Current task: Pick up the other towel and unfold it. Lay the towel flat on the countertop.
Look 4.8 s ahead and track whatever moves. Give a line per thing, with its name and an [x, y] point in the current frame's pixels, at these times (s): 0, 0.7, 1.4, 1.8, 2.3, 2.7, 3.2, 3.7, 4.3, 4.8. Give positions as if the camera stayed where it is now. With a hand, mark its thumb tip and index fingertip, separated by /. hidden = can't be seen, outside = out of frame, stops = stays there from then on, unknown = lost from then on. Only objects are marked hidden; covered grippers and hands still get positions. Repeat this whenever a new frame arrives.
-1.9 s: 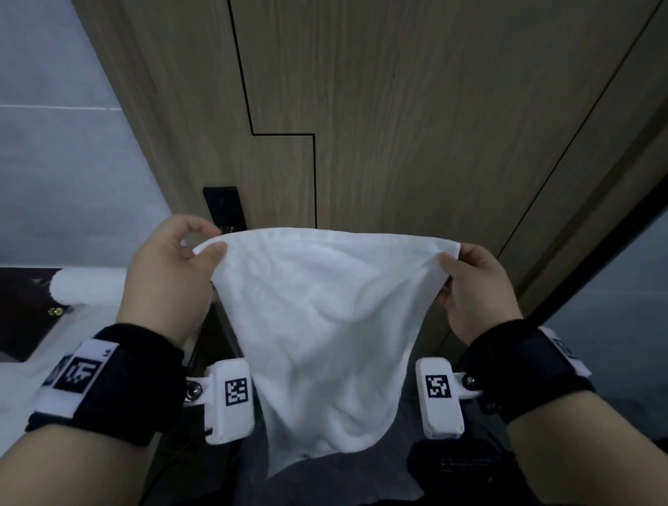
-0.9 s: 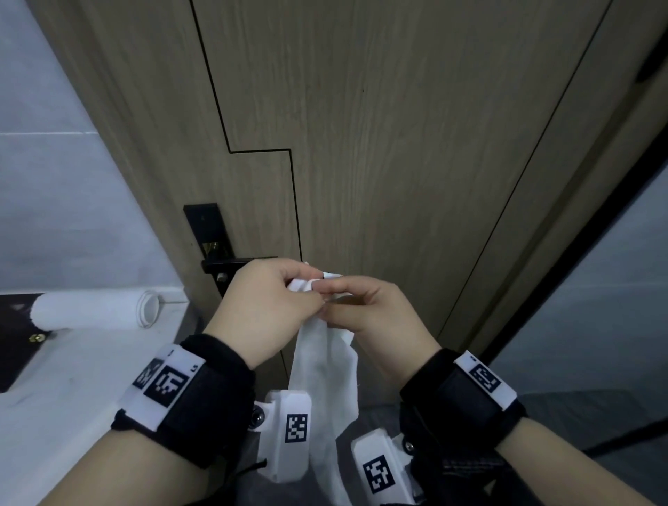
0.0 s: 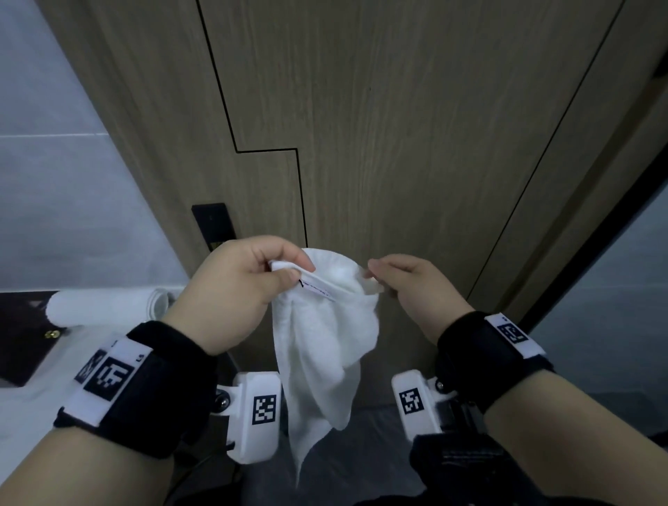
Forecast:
white towel: [324, 339] [308, 349] [342, 318] [348, 311] [335, 312] [317, 335] [270, 374] [172, 458] [40, 494] [61, 487]
left hand: [297, 272]/[310, 274] [260, 271]/[263, 267] [279, 249]/[266, 246] [289, 244]/[272, 236] [305, 258]/[285, 254] [249, 291]/[235, 293] [176, 364]/[167, 371] [40, 491]/outside outside outside
right hand: [372, 260]/[364, 278] [372, 288]/[383, 280] [400, 230]/[415, 225] [403, 208]/[422, 208] [392, 214]/[402, 210] [357, 243]/[368, 237] [301, 293]/[299, 269] [192, 348]/[195, 336] [63, 383]/[45, 384] [45, 394]/[29, 400]

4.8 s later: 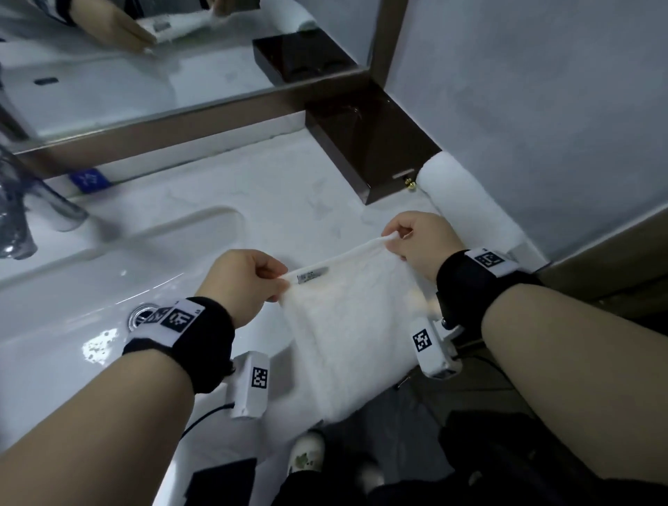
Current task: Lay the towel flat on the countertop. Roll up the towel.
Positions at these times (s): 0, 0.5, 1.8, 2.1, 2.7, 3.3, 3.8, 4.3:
white towel: [353, 329] [354, 332] [364, 335] [365, 333] stops
left hand: [285, 283]/[284, 275] [286, 287]/[290, 285] [292, 300]/[288, 297] [292, 297]/[287, 294] [281, 296]/[285, 299] [298, 289]/[284, 300] [299, 299]/[288, 296] [302, 306]/[294, 302]
right hand: [391, 243]/[384, 237] [382, 250]/[375, 249] [372, 256]/[365, 248] [379, 251]/[371, 251] [395, 253]/[383, 258] [380, 265]/[400, 271] [380, 261]/[375, 257] [385, 271]/[377, 263]

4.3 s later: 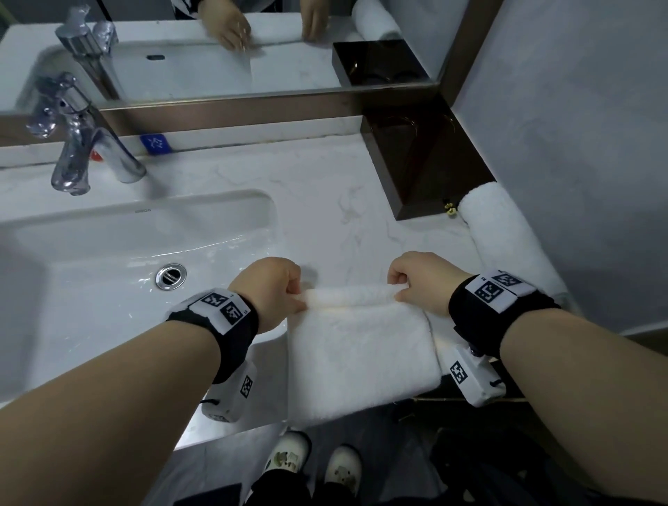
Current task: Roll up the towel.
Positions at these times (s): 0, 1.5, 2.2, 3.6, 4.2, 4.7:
white towel: [360, 349] [362, 357] [361, 357] [366, 336] [367, 339] [371, 347]
left hand: [301, 303]/[292, 296] [308, 311]/[311, 320] [323, 298]/[317, 289] [309, 277]/[321, 268] [309, 279]/[321, 273] [311, 303]/[335, 285]
right hand: [395, 292]/[390, 282] [416, 304]/[396, 298] [391, 293]/[393, 285] [393, 268]/[389, 259] [417, 285]/[397, 282] [413, 287]/[403, 288]

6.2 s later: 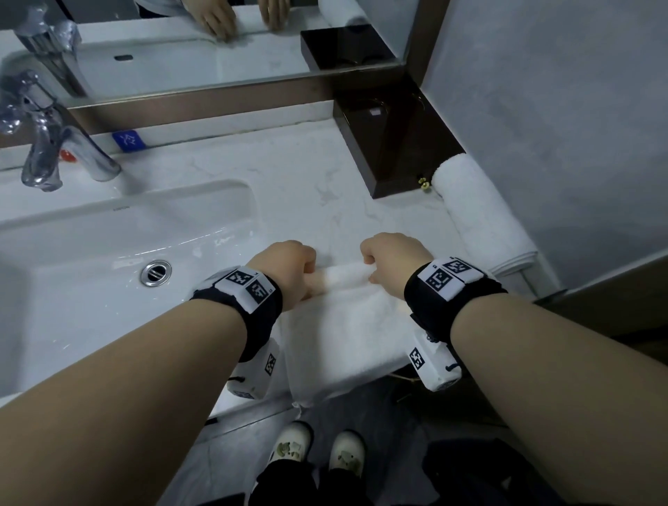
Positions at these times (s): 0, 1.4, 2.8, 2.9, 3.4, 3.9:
left hand: [309, 286]/[307, 275] [292, 289]/[300, 294] [305, 298]/[320, 282] [307, 293]/[316, 285] [311, 291]/[312, 285] [299, 278]/[316, 259]
right hand: [374, 269]/[368, 260] [388, 273]/[368, 270] [367, 284]/[356, 267] [366, 288]/[358, 269] [373, 289]/[367, 273] [377, 260]/[367, 255]

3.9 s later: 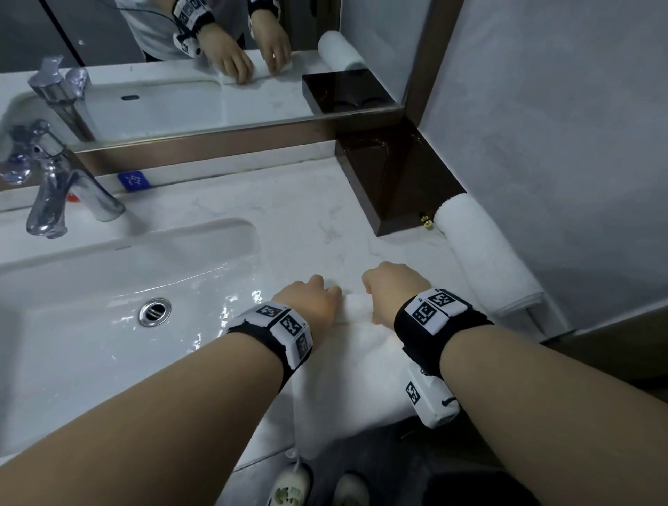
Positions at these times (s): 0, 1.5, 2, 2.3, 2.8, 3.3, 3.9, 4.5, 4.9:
white towel: [353, 363] [357, 346] [362, 351] [363, 356] [363, 364] [367, 369] [379, 366] [365, 376] [363, 379]
left hand: [306, 321]/[322, 300] [315, 292]/[335, 276] [322, 303]/[339, 287] [321, 320]/[339, 299] [314, 309]/[333, 303] [317, 333]/[334, 313] [335, 350]/[347, 335] [332, 338]/[338, 340] [332, 350]/[330, 358]
right hand: [384, 301]/[373, 296] [387, 291]/[380, 287] [402, 300]/[384, 292] [398, 306]/[377, 293] [394, 305]/[392, 314] [385, 314]/[387, 316] [386, 320]/[377, 299] [393, 345]/[387, 326] [399, 341]/[388, 328]

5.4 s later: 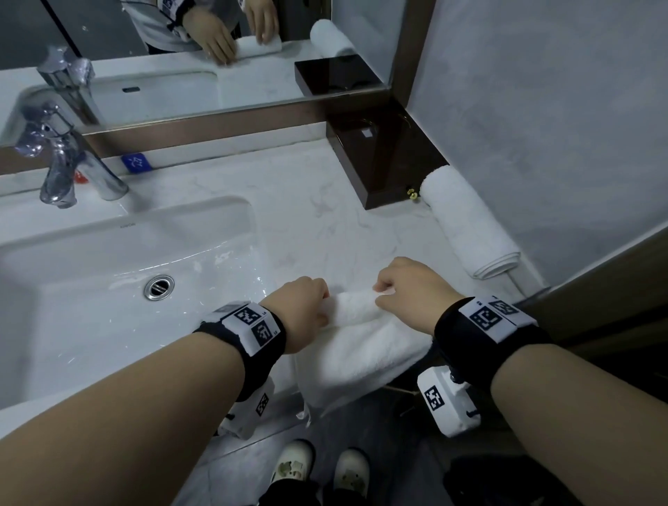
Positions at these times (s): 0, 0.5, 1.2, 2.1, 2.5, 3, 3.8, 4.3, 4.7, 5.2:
white towel: [357, 336] [344, 324] [343, 303] [343, 308] [343, 312] [344, 317] [346, 325] [345, 329] [351, 331] [347, 305]
left hand: [325, 314]/[324, 303] [308, 290]/[307, 274] [304, 256]/[302, 244] [311, 276]/[306, 258] [321, 268]/[323, 262] [325, 282]/[331, 263] [304, 301]/[335, 262] [314, 299]/[325, 295] [323, 315]/[324, 293] [291, 288]/[312, 252]
right hand: [379, 296]/[375, 293] [354, 276]/[359, 261] [359, 242]/[355, 232] [361, 260]/[357, 245] [366, 268]/[360, 256] [358, 272]/[362, 263] [355, 291]/[365, 281] [367, 293]/[360, 284] [367, 300]/[358, 283] [385, 270]/[382, 238]

